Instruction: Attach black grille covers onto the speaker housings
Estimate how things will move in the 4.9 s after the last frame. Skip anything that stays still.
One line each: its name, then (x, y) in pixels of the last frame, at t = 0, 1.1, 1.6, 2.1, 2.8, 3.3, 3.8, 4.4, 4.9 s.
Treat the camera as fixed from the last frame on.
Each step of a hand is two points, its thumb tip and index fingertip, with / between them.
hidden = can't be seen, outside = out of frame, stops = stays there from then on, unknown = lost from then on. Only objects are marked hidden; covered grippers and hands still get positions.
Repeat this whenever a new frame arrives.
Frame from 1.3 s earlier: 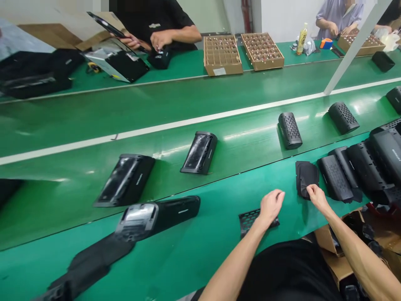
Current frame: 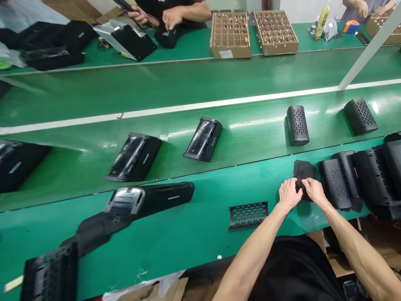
black perforated grille cover: (248, 215) (248, 215) (248, 215) (249, 222) (236, 244) (234, 250) (236, 249) (235, 246) (235, 244)
black mesh cloth: (305, 178) (279, 210) (252, 227) (252, 220) (245, 239) (244, 243) (245, 242) (245, 240) (246, 238)
left hand: (300, 190)/(298, 182) (266, 213)/(272, 200) (244, 220)/(245, 221) (236, 214)/(237, 210) (214, 231)/(221, 221) (212, 236)/(220, 224) (215, 233)/(222, 223) (214, 238)/(222, 222) (214, 236)/(222, 220)
right hand: (301, 182)/(303, 184) (286, 198)/(285, 201) (265, 214)/(269, 218) (271, 208)/(271, 203) (268, 221)/(274, 210) (268, 227)/(273, 214) (268, 227)/(274, 215) (269, 223)/(275, 213) (270, 220)/(274, 210)

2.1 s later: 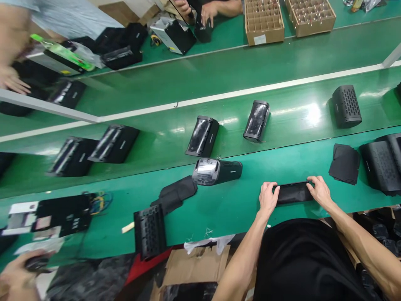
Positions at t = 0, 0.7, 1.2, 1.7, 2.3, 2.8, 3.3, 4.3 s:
black perforated grille cover: (293, 193) (305, 199) (307, 202) (308, 202) (308, 199) (308, 197) (307, 198) (303, 206)
black mesh cloth: (293, 193) (305, 199) (306, 201) (306, 201) (307, 198) (307, 197) (306, 198) (306, 207)
left hand: (278, 188)/(277, 184) (279, 191)/(277, 187) (280, 193)/(278, 188) (281, 191)/(278, 188) (281, 195)/(280, 186) (280, 194)/(280, 185) (281, 196)/(279, 186) (288, 186)/(304, 195)
right hand: (308, 184)/(308, 180) (325, 186)/(323, 180) (327, 190)/(325, 183) (328, 190)/(326, 183) (328, 186)/(326, 182) (328, 184)/(326, 179) (328, 184)/(326, 180) (322, 174)/(318, 178)

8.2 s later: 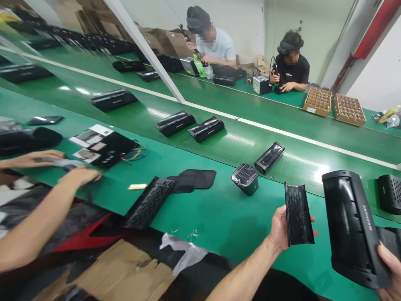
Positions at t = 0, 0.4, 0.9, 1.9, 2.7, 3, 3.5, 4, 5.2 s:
black perforated grille cover: (299, 214) (309, 218) (308, 218) (345, 225) (338, 226) (336, 226) (321, 231) (309, 255) (307, 274)
black speaker housing: (354, 227) (335, 225) (323, 226) (360, 220) (392, 247) (339, 226) (321, 229) (313, 246) (311, 265)
left hand: (287, 205)/(310, 209) (307, 211)/(330, 211) (308, 216)/(333, 200) (326, 211)/(340, 180) (331, 217)/(342, 163) (310, 203)/(314, 176) (307, 213)/(312, 205) (319, 267)/(319, 230) unknown
right hand: (373, 240)/(352, 217) (342, 238)/(356, 203) (336, 234)/(350, 199) (356, 238)/outside (396, 268)/outside (365, 245)/(353, 231) (338, 247)/(320, 243) (341, 246)/(335, 226) (329, 261)/(327, 269)

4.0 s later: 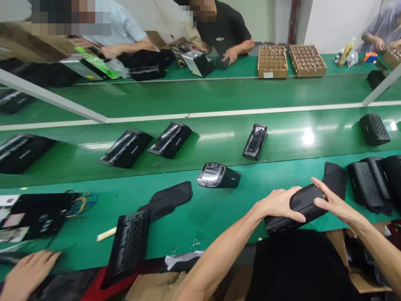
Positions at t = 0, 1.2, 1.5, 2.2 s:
black perforated grille cover: (296, 215) (305, 219) (302, 209) (315, 122)
black speaker housing: (296, 208) (305, 214) (302, 206) (313, 123)
right hand: (318, 198)/(315, 181) (316, 209)/(317, 214) (318, 211)/(312, 209) (314, 141)/(315, 141)

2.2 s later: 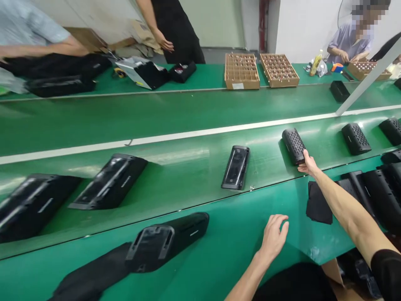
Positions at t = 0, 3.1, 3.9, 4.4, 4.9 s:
black perforated grille cover: (296, 145) hidden (316, 167) stops
black speaker housing: (294, 146) hidden (314, 168) stops
black perforated grille cover: hidden outside (271, 240) (275, 243) (277, 246)
black mesh cloth: hidden (294, 263) (285, 254) (276, 244) (277, 247)
left hand: (288, 223)/(290, 221) outside (272, 255)/(271, 252) (265, 250)/(260, 245) (261, 241)/(256, 245)
right hand: (298, 161)/(299, 159) (290, 254)/(291, 242) (299, 239)/(291, 249) (288, 233)/(291, 233) (288, 228)/(292, 228)

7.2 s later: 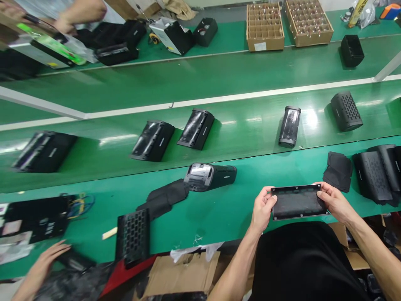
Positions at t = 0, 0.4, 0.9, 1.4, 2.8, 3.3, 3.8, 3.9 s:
black speaker housing: (289, 126) (289, 126) (289, 126) (289, 126) hidden hidden hidden (327, 210)
black perforated grille cover: (299, 201) (299, 201) (299, 199) (298, 202) (280, 187) (262, 188) (282, 191) (287, 188)
black mesh cloth: (299, 202) (299, 202) (299, 200) (298, 202) (279, 187) (262, 188) (282, 191) (287, 189)
left hand: (278, 196)/(275, 191) (278, 195)/(275, 191) (279, 194)/(275, 189) (268, 197)/(275, 191) (143, 245)/(160, 226) (250, 176)/(277, 181) (263, 178)/(296, 180) (268, 176)/(298, 175)
right hand: (316, 191)/(313, 188) (316, 190)/(313, 188) (315, 189)/(312, 186) (322, 184)/(313, 181) unknown

